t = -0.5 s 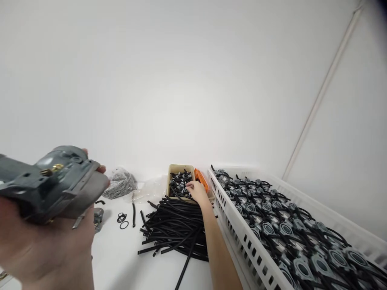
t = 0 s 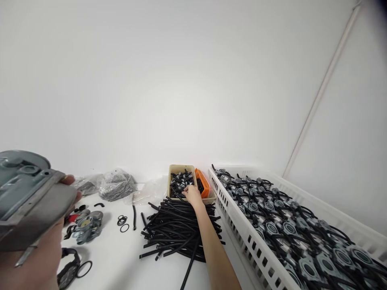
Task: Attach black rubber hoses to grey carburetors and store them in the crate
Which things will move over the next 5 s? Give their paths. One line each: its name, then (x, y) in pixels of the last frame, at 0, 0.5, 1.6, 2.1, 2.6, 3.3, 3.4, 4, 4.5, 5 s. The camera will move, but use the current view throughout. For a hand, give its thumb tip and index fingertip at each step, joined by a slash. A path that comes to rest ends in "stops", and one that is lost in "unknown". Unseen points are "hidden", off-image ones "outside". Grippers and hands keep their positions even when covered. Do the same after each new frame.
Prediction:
grey carburetor: hidden (90, 188) (149, 199) (151, 201) (156, 203) (148, 194) (151, 196) (170, 202) (157, 199) (168, 201)
carburetor cap with curved black rubber boot: hidden hidden (178, 196) (179, 198) (186, 188) (179, 182) (181, 184) (199, 186) (188, 187) (198, 187)
right hand: (182, 192)/(184, 191) (184, 185)/(185, 180) (170, 197)/(165, 191) (170, 197)/(161, 192) (167, 185)/(171, 170) (165, 192)/(168, 185) (164, 195)/(170, 175) (173, 192)/(180, 181) (175, 199)/(178, 190) (173, 198)/(179, 191)

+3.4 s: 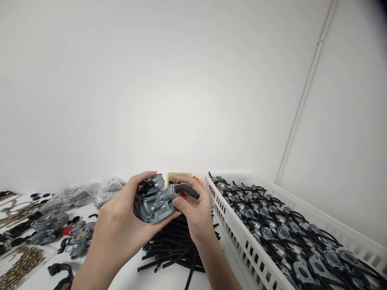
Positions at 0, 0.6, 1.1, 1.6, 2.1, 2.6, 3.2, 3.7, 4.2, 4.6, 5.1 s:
grey carburetor: (153, 202) (171, 209) (161, 206) (170, 207) (164, 204) (173, 204) (166, 200) (172, 205) (148, 191) (121, 183) (121, 179)
carburetor cap with curved black rubber boot: (184, 188) (200, 189) (191, 190) (200, 190) (192, 186) (196, 188) (188, 182) (194, 184) (149, 159) (97, 163) (98, 161)
left hand: (172, 207)/(155, 176) (180, 208)/(174, 182) (182, 209)/(160, 180) (186, 211)/(174, 182) (183, 212)/(163, 180) (178, 203)/(172, 180) (185, 203)/(165, 178) (191, 208)/(171, 181) (162, 185)/(147, 171) (105, 164)/(120, 167) (98, 169)/(123, 165)
right hand: (171, 198)/(175, 180) (179, 195)/(183, 186) (181, 201)/(182, 194) (179, 200)/(183, 195) (182, 199)/(176, 178) (177, 188)/(180, 182) (178, 197)/(178, 183) (185, 201)/(182, 187) (188, 180)/(184, 173) (186, 209)/(185, 205) (201, 172)/(199, 171)

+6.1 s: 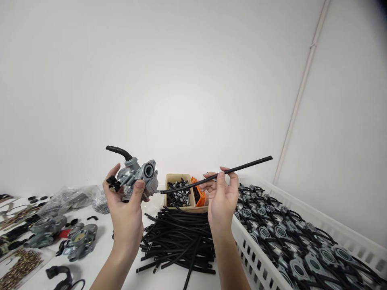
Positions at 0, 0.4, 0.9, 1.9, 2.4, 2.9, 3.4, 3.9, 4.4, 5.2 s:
grey carburetor: (137, 179) (139, 180) (138, 180) (141, 181) (141, 183) (155, 181) (163, 184) (165, 189) (166, 191) (167, 195)
carburetor cap with curved black rubber boot: (120, 151) (123, 152) (123, 152) (127, 153) (126, 154) (141, 156) (157, 155) (166, 159) (168, 158) (169, 160)
long black rubber hose: (216, 176) (221, 174) (220, 175) (207, 196) (206, 207) (215, 182) (192, 177) (180, 190) (180, 197) (178, 205)
left hand: (141, 176)/(117, 166) (149, 179)/(121, 167) (149, 177)/(124, 166) (152, 179)/(126, 169) (151, 180)/(127, 172) (152, 174)/(144, 170) (159, 175)/(154, 169) (155, 176)/(161, 171) (156, 177)/(158, 169) (159, 182)/(160, 169)
right hand: (222, 172)/(221, 170) (220, 172)/(222, 170) (219, 173)/(221, 170) (171, 188)/(173, 187) (169, 190)/(169, 192) (182, 184)/(191, 183) (191, 177)/(195, 173) (180, 181)/(181, 175) (178, 187)/(181, 179) (180, 186)/(183, 173)

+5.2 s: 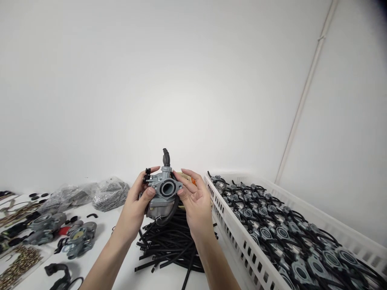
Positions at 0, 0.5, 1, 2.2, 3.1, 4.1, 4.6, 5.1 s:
grey carburetor: (163, 195) (164, 205) (167, 189) (170, 190) (170, 187) (173, 185) (168, 183) (167, 188)
carburetor cap with curved black rubber boot: (166, 159) (175, 167) (167, 156) (170, 162) (167, 159) (166, 156) (163, 155) (160, 157)
long black rubber hose: (175, 205) (176, 218) (149, 183) (172, 183) (174, 181) (175, 180) (183, 184) (169, 195)
left hand: (155, 181)/(157, 168) (155, 188)/(163, 170) (164, 181)/(160, 177) (170, 184)/(164, 175) (170, 184)/(165, 174) (170, 182)/(165, 174) (164, 180)/(159, 177) (156, 177)/(156, 174)
right hand: (176, 187)/(181, 172) (183, 209)/(183, 160) (181, 180)/(187, 163) (180, 191)/(174, 178) (186, 190)/(179, 181) (185, 186)/(186, 172) (176, 191)/(179, 165) (176, 193)/(179, 168)

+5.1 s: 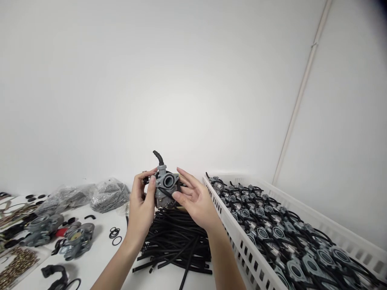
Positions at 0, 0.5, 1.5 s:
grey carburetor: (165, 188) (180, 209) (180, 209)
carburetor cap with curved black rubber boot: (159, 158) (190, 176) (195, 179)
long black rubber hose: (167, 194) (176, 227) (176, 228)
left hand: (154, 177)/(155, 174) (172, 184)/(170, 172) (175, 185)/(174, 174)
right hand: (174, 192)/(177, 168) (195, 170)/(187, 165) (194, 178)/(190, 174)

